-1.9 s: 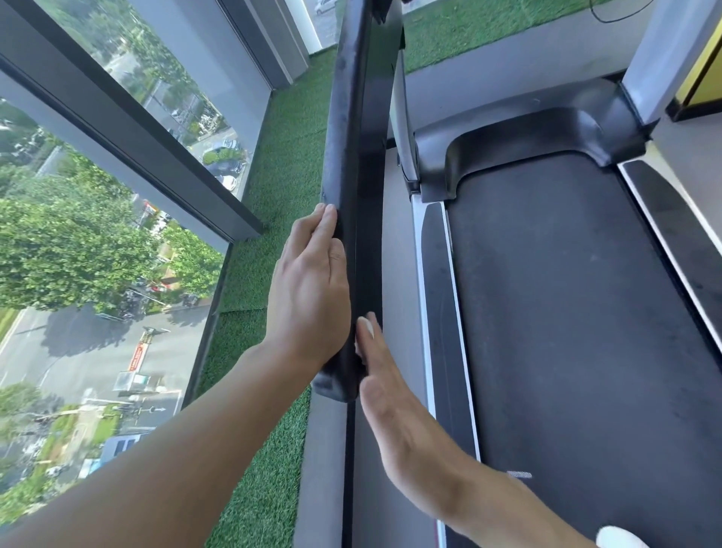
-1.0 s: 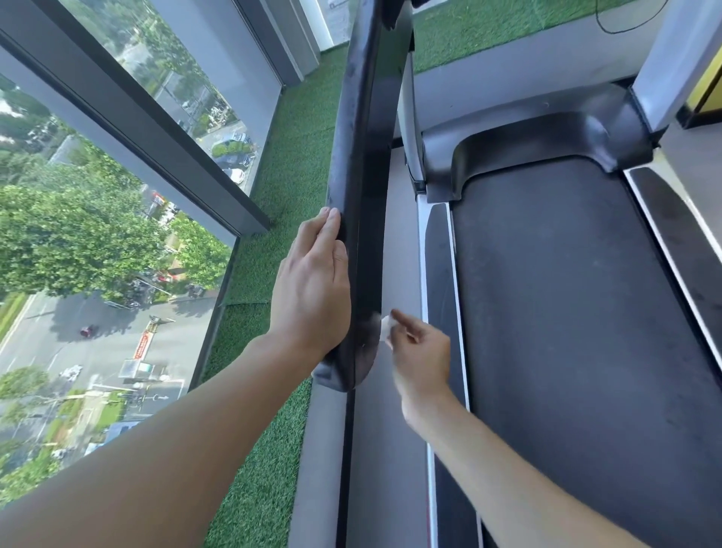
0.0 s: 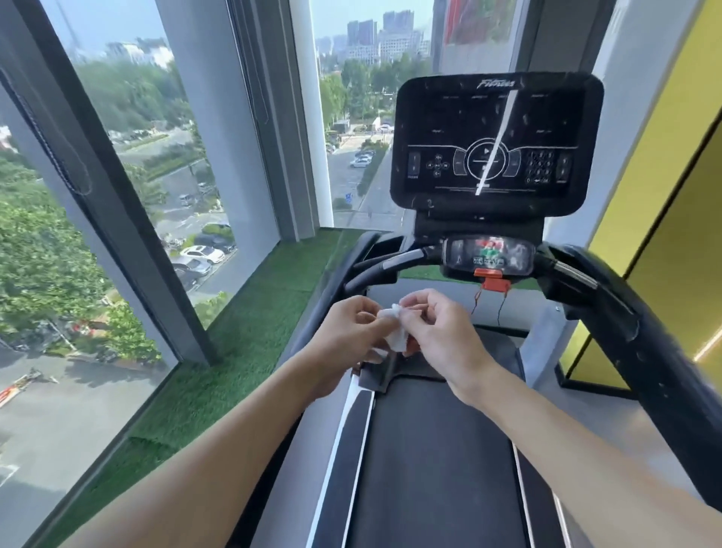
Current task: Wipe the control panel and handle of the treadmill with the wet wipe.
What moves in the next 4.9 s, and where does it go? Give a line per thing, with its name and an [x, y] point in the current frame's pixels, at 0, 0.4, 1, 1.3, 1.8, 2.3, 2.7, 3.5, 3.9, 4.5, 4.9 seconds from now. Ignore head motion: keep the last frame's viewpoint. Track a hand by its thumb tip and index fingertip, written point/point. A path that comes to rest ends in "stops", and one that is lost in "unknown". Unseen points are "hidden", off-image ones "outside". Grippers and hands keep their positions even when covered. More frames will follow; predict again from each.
white wet wipe: [391, 329] [357, 261] [353, 266] [358, 272] [363, 271] [368, 270] [351, 284] [371, 262] [353, 276] [371, 253] [431, 224]
left hand: [396, 317]/[385, 322] [355, 259]/[354, 259] [353, 266]/[354, 265] [356, 279]/[362, 271] [371, 272]/[376, 267] [367, 284]/[368, 270] [354, 300]/[350, 281] [374, 267]/[378, 265] [354, 284]/[355, 276] [369, 263]/[371, 252] [423, 252]/[419, 235]
right hand: [398, 306]/[399, 307] [375, 259]/[371, 262] [380, 268]/[371, 256] [380, 271]/[384, 267] [379, 275]/[378, 270] [380, 273]/[377, 265] [379, 273]/[374, 265] [381, 271]/[376, 261] [381, 271]/[371, 250] [381, 250]/[377, 243] [432, 222]/[429, 228]

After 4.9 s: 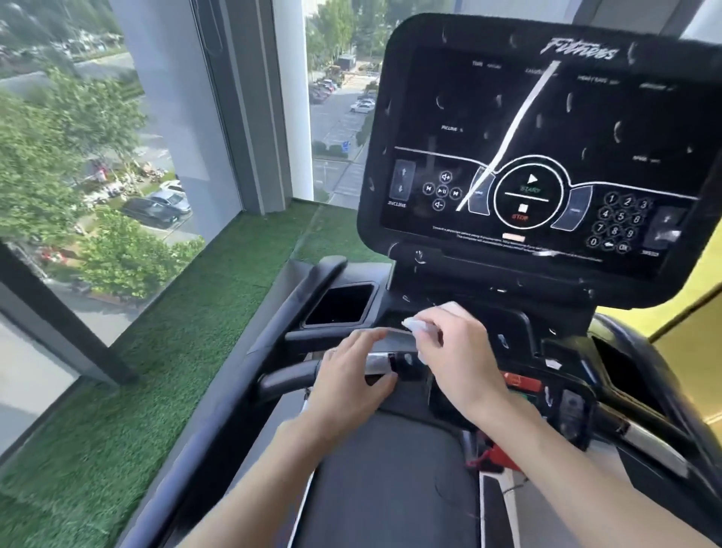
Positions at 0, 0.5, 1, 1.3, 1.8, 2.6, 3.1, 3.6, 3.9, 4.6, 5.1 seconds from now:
white wet wipe: [415, 325] [411, 338] [407, 350] [403, 343] [407, 354] [409, 351] [410, 349] [409, 352] [418, 351] [435, 370] [450, 387]
left hand: [394, 372]/[391, 332] [400, 376]/[400, 358] [394, 384]/[398, 361] [394, 384]/[396, 363] [393, 388]/[398, 355] [392, 394]/[398, 358] [391, 392]/[400, 345] [394, 395]/[399, 346] [393, 394]/[400, 341] [377, 394]/[400, 340] [439, 384]/[437, 388]
right hand: [417, 322]/[409, 331] [421, 359]/[409, 354] [421, 374]/[411, 368] [413, 377]/[404, 375] [427, 387]/[414, 359] [416, 377]/[403, 370] [422, 380]/[409, 375] [421, 388]/[405, 390] [430, 397]/[410, 378] [415, 451]/[395, 450] [442, 397]/[456, 367]

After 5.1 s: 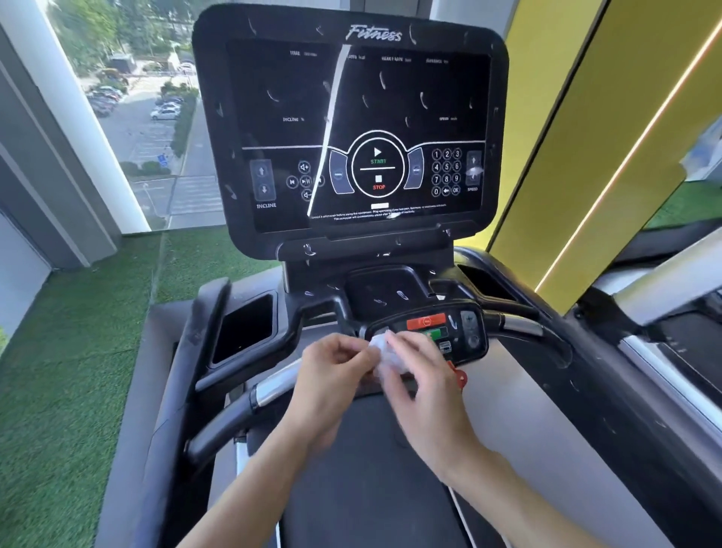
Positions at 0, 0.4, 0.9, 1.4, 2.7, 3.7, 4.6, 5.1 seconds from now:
white wet wipe: [386, 351] [447, 350] [486, 299] [479, 312] hidden [484, 311] [521, 319] [537, 323]
left hand: [376, 354]/[375, 358] [393, 353]/[403, 332] [476, 309]/[472, 300] [475, 308]/[467, 298] [472, 311]/[468, 298] [476, 307]/[469, 292] [553, 348]/[548, 321] [552, 344]/[549, 315]
right hand: [383, 364]/[384, 332] [442, 349]/[440, 342] [504, 305]/[491, 295] [492, 320]/[483, 318] [487, 312]/[482, 316] [488, 322]/[485, 325] [550, 328]/[545, 339] [550, 326]/[543, 336]

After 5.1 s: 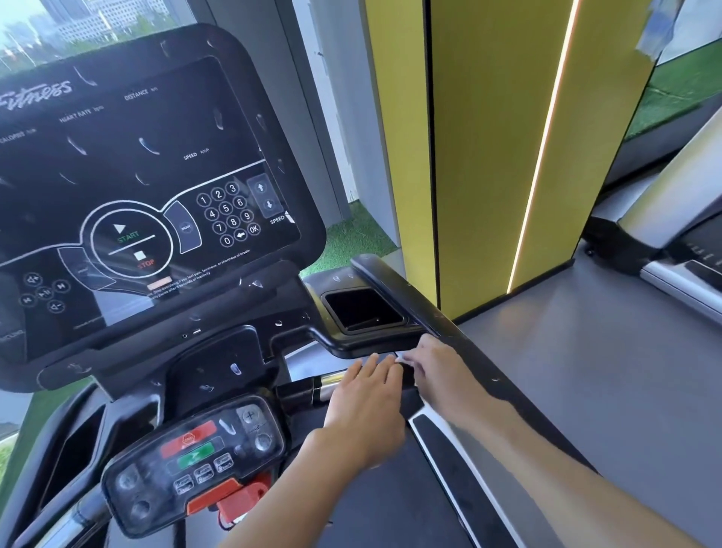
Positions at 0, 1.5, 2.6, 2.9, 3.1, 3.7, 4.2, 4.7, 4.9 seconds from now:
white wet wipe: [402, 358] [426, 366] [405, 370] [429, 362] [410, 367] [227, 426] [223, 421] [241, 412] [245, 418]
left hand: [394, 399]/[398, 353] [395, 400]/[395, 345] [398, 400]/[397, 347] [382, 395]/[392, 350] [356, 397]/[370, 348] [154, 449]/[187, 401] [125, 479]/[165, 413] stops
right hand: [417, 359]/[412, 372] [435, 382]/[422, 368] [418, 395]/[403, 378] [442, 386]/[428, 378] [429, 387]/[413, 380] [227, 440]/[229, 432] [240, 427]/[227, 433] [259, 418]/[247, 427] [268, 426]/[250, 433]

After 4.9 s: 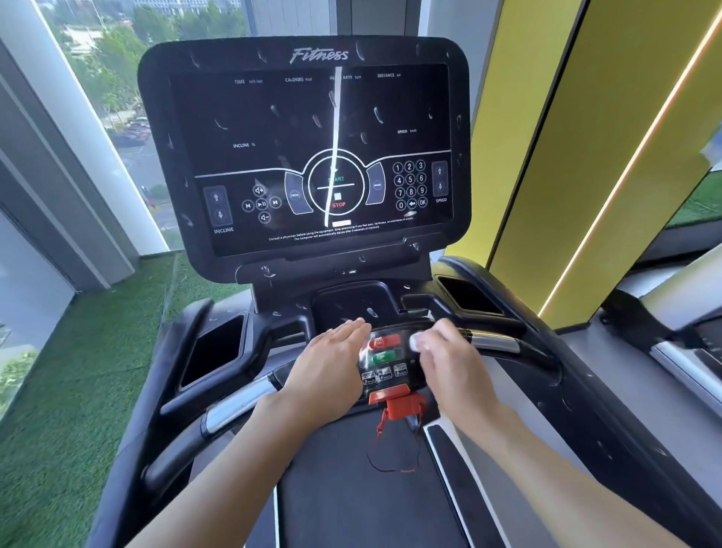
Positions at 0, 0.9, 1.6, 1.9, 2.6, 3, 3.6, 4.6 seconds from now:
white wet wipe: [416, 341] [404, 342] [373, 348] [360, 351] [359, 388] [444, 325] [433, 334] [333, 400]
left hand: [342, 359]/[370, 313] [323, 360]/[345, 318] [306, 372]/[331, 329] [308, 370]/[332, 329] [304, 371]/[332, 327] [303, 373]/[331, 327] [301, 379]/[331, 333] [293, 382]/[319, 334]
right hand: [435, 352]/[422, 353] [415, 353]/[408, 353] [375, 353]/[362, 353] [379, 362]/[367, 363] [386, 389]/[374, 398] [446, 330]/[440, 309] [441, 340]/[438, 330] [353, 402]/[340, 407]

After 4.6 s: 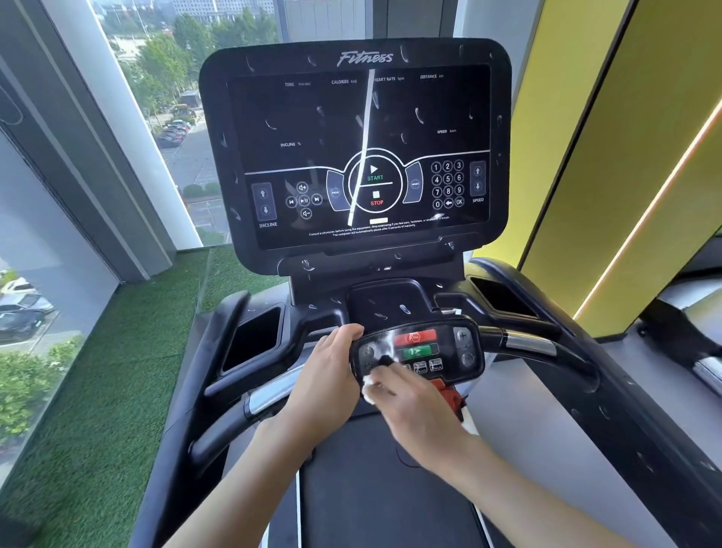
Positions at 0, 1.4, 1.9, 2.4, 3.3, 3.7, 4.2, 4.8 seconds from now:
white wet wipe: [370, 390] [389, 365] [384, 382] [426, 291] [240, 312] [249, 308] [252, 308] [258, 309]
left hand: [333, 370]/[358, 326] [339, 369]/[364, 332] [340, 371]/[362, 332] [395, 298]/[404, 298] [240, 308]/[240, 310] [243, 318]/[250, 317] [250, 320]/[254, 318] [251, 321]/[260, 319]
right hand: [389, 393]/[377, 397] [404, 364]/[396, 373] [400, 382]/[396, 392] [428, 291]/[424, 277] [270, 333]/[267, 314] [272, 343]/[266, 317] [270, 343]/[284, 328] [268, 337]/[267, 314]

